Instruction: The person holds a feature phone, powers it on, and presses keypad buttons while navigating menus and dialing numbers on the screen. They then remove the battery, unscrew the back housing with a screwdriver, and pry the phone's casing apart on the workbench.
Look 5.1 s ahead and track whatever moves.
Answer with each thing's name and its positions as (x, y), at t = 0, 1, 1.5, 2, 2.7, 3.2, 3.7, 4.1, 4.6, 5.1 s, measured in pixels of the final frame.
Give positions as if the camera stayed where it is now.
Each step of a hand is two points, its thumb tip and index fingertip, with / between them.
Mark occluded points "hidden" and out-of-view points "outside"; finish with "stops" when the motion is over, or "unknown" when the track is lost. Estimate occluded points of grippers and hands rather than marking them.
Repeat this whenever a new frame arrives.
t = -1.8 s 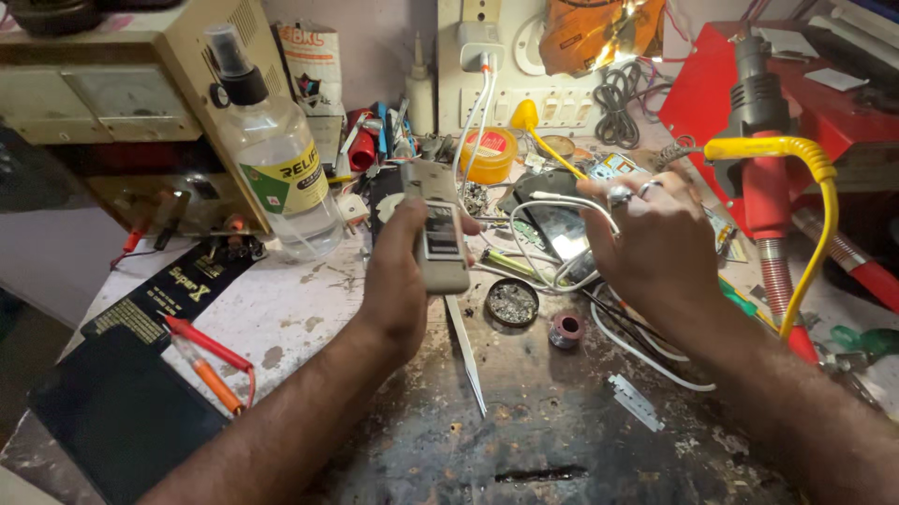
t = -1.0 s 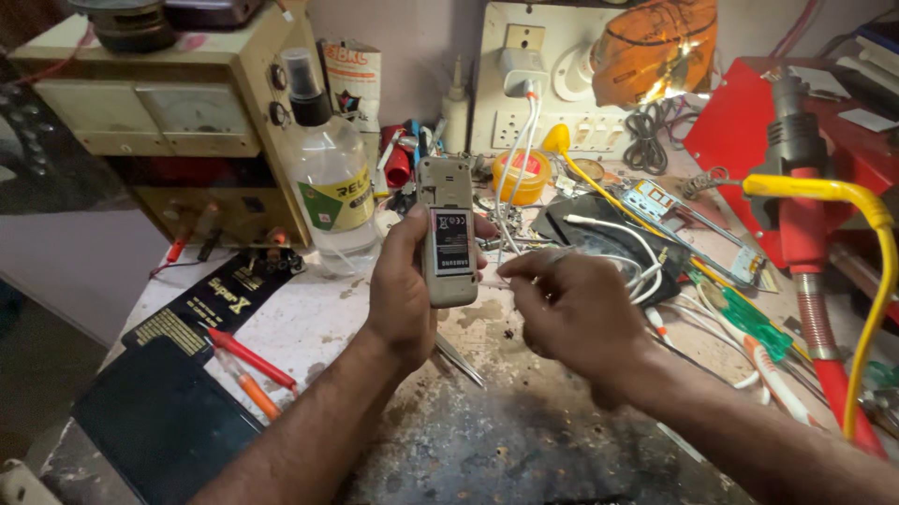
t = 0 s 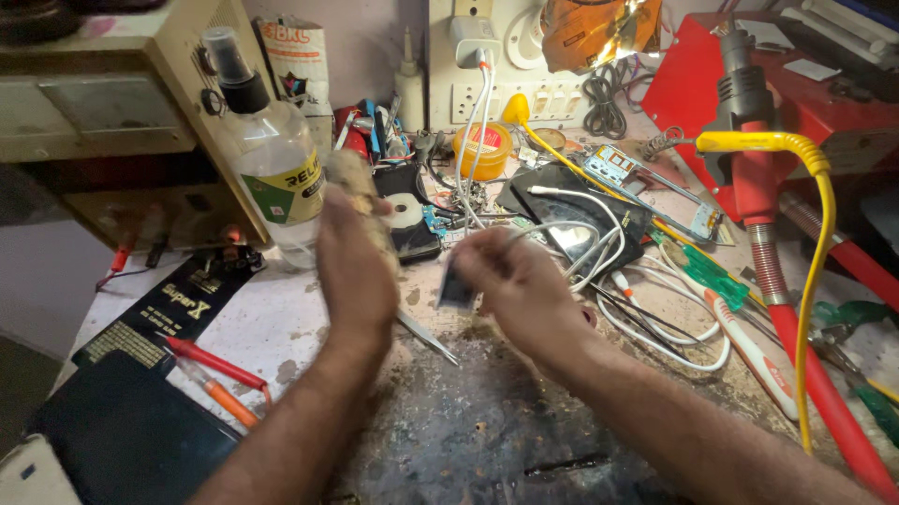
beige feature phone: (362, 199) (528, 369) (524, 374) (552, 381) (547, 382) (544, 384) (548, 385) (556, 381) stops
phone battery: (457, 285) (353, 327) stops
green screwdriver: hidden (509, 210) (570, 248) (543, 306) (550, 332) (532, 336) (547, 341) (556, 327) (597, 253) (575, 263)
left hand: (324, 189)/(377, 188) (516, 402)/(525, 330) (448, 418)/(457, 326) (494, 412)/(508, 335) (496, 404)/(512, 333) (496, 410)/(508, 375) (497, 399)/(507, 375) (501, 386)/(513, 387) (512, 379)/(512, 372) (458, 316)/(460, 300)
right hand: (459, 257)/(455, 253) (520, 242)/(533, 233) (584, 275)/(564, 210) (547, 339)/(567, 260) (530, 379)/(583, 304) (546, 374)/(551, 300) (534, 383)/(562, 304) (556, 343)/(573, 275) (594, 264)/(643, 183) (573, 276)/(606, 208)

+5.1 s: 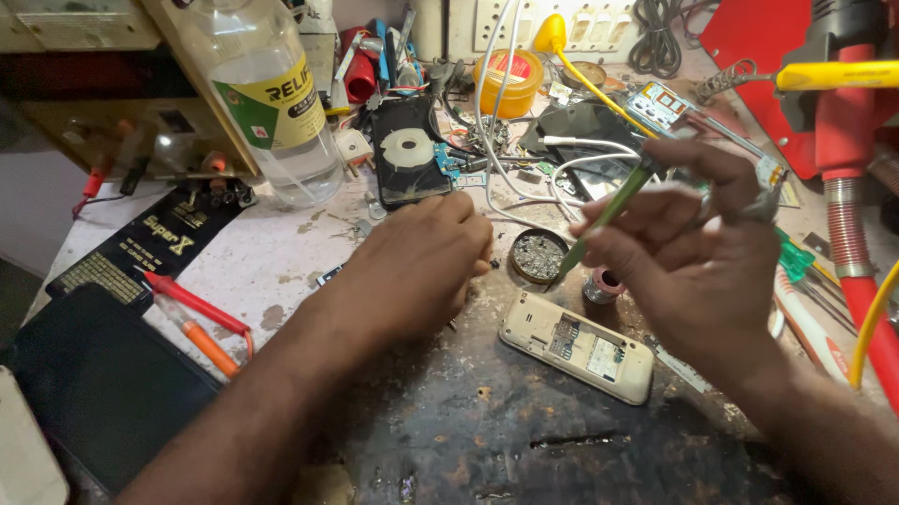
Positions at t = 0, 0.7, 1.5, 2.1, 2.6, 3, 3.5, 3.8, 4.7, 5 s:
green screwdriver: (605, 217) (552, 270) (557, 260) (539, 291) (534, 279) (550, 270) (571, 241) (566, 253) (563, 250) (555, 254)
left hand: (468, 271)/(471, 255) (503, 347)/(545, 268) (504, 336)/(525, 270) (502, 340)/(512, 321) (502, 343)/(512, 322) (510, 338)/(519, 329) (511, 363)/(530, 295) (516, 357)/(524, 296) stops
right hand: (600, 233)/(648, 154) (556, 294)/(596, 219) (534, 303)/(568, 219) (553, 312)/(568, 255) (549, 326)/(557, 235) (542, 310)/(576, 223) (565, 281)/(608, 195) (533, 292)/(592, 207) (558, 286)/(587, 203) (539, 300)/(572, 225)

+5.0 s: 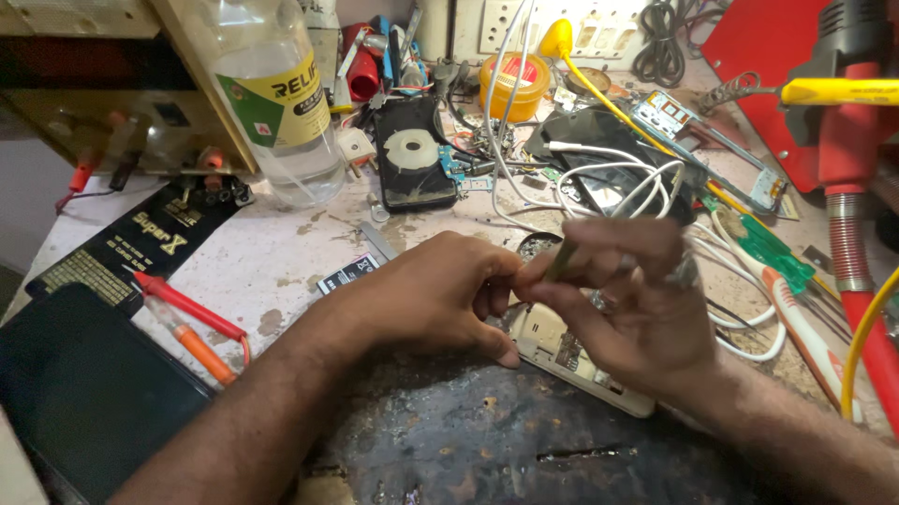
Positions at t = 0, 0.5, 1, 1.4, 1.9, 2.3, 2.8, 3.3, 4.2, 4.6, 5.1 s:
beige feature phone: (579, 361) (577, 356) (575, 358) (576, 358) (577, 355) (551, 301) (551, 305) (573, 292) (593, 298) (553, 367) (558, 366)
green screwdriver: (559, 261) (573, 259) (564, 261) (567, 247) (646, 209) (625, 335) (635, 296) (697, 285) (719, 310) (632, 480) (589, 311)
left hand: (511, 366)/(521, 306) (507, 364)/(518, 302) (507, 365)/(509, 308) (506, 370)/(518, 302) (508, 361)/(526, 298) (495, 327)/(493, 283) (441, 335)/(440, 274) (443, 304)/(438, 267) (491, 276)/(493, 255) (463, 281)/(461, 256) (469, 226)/(463, 222)
right hand: (541, 307)/(578, 233) (539, 292)/(587, 215) (541, 297)/(574, 225) (540, 295)/(596, 202) (627, 244)/(679, 139) (615, 340)/(604, 287) (579, 296)/(615, 317) (620, 283)/(613, 285) (656, 317)/(652, 283) (621, 438)/(603, 393) (587, 310)/(575, 297)

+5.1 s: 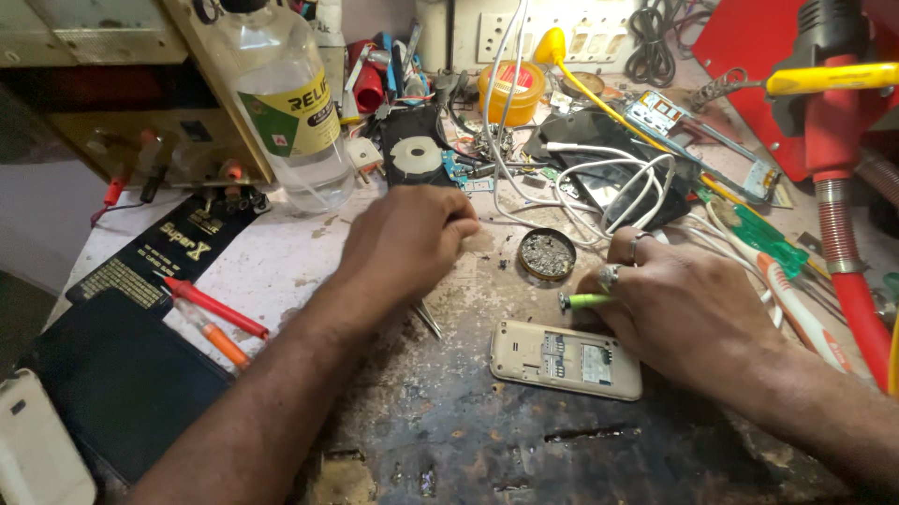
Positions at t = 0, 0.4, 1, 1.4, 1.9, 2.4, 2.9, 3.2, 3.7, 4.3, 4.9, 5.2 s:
beige feature phone: (566, 361) (567, 361) (541, 327) (523, 302) (568, 295) (601, 287) (600, 278) (614, 284) (616, 301) (618, 326) (620, 330) (589, 303)
green screwdriver: (590, 300) (597, 298) (579, 282) (521, 220) (738, 260) stops
left hand: (474, 227)/(468, 224) (504, 342)/(486, 284) (485, 341)/(495, 283) (486, 296)/(507, 235) (582, 333)/(564, 254) (620, 346)/(607, 237) (617, 331)/(604, 237) (618, 329)/(621, 255) (629, 345)/(633, 270) (637, 371)/(642, 298) (639, 372)/(643, 291) (607, 335)/(606, 313)
right hand: (592, 305)/(580, 294) (606, 302)/(588, 296) (592, 278)/(600, 275) (522, 234)/(506, 206) (730, 257)/(732, 225) (652, 344)/(647, 294) (629, 316)/(637, 271) (632, 330)/(643, 245) (628, 352)/(693, 287) (658, 370)/(653, 293) (671, 376)/(653, 301) (609, 355)/(614, 319)

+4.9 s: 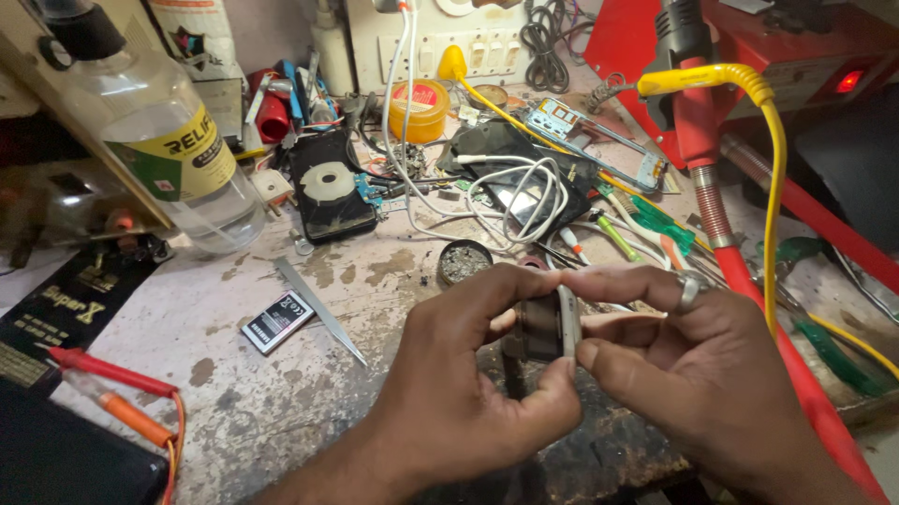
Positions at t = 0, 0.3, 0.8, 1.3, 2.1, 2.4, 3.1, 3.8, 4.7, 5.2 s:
beige feature phone: (552, 325) (524, 303) (535, 374) (531, 296) (534, 283) (539, 288) (542, 292) (539, 293) (543, 295) (546, 297)
left hand: (561, 367)/(556, 289) (533, 335)/(530, 313) (537, 357)/(531, 273) (495, 298)/(477, 205) (549, 304)/(514, 207) (554, 312)/(520, 212) (549, 364)/(508, 220) (557, 372)/(511, 214) (560, 370)/(533, 220) (559, 358)/(531, 212)
right hand: (596, 364)/(574, 294) (544, 352)/(544, 316) (553, 329)/(545, 300) (534, 397)/(560, 272) (570, 364)/(559, 314) (570, 371)/(589, 320) (565, 374)/(613, 333) (583, 377)/(567, 307) (574, 349)/(557, 230) (575, 342)/(551, 225)

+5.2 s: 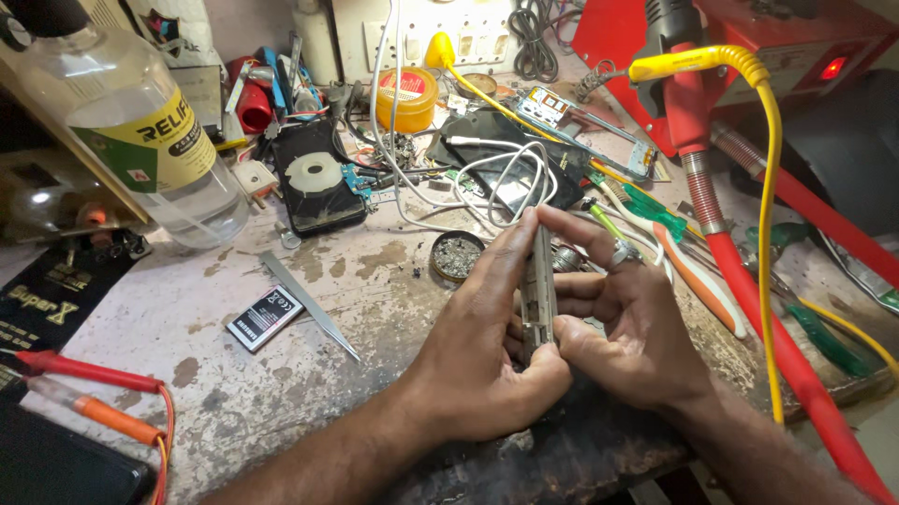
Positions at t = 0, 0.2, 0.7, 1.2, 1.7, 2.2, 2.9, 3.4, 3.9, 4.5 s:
beige feature phone: (539, 288) (536, 287) (533, 285) (535, 286) (538, 291) (536, 290) (518, 280) (515, 279) (511, 276) (509, 274)
left hand: (553, 348)/(523, 202) (547, 349)/(519, 209) (547, 346)/(519, 203) (548, 347)/(522, 203) (547, 358)/(516, 217) (549, 348)/(515, 208) (523, 317)/(487, 203) (528, 314)/(487, 193) (528, 329)/(470, 200) (523, 335)/(479, 200)
right hand: (569, 332)/(543, 215) (565, 330)/(543, 216) (560, 319)/(537, 212) (558, 327)/(540, 214) (565, 326)/(544, 216) (561, 310)/(543, 216) (554, 359)/(564, 245) (551, 362)/(561, 249) (533, 343)/(558, 271) (527, 350)/(541, 266)

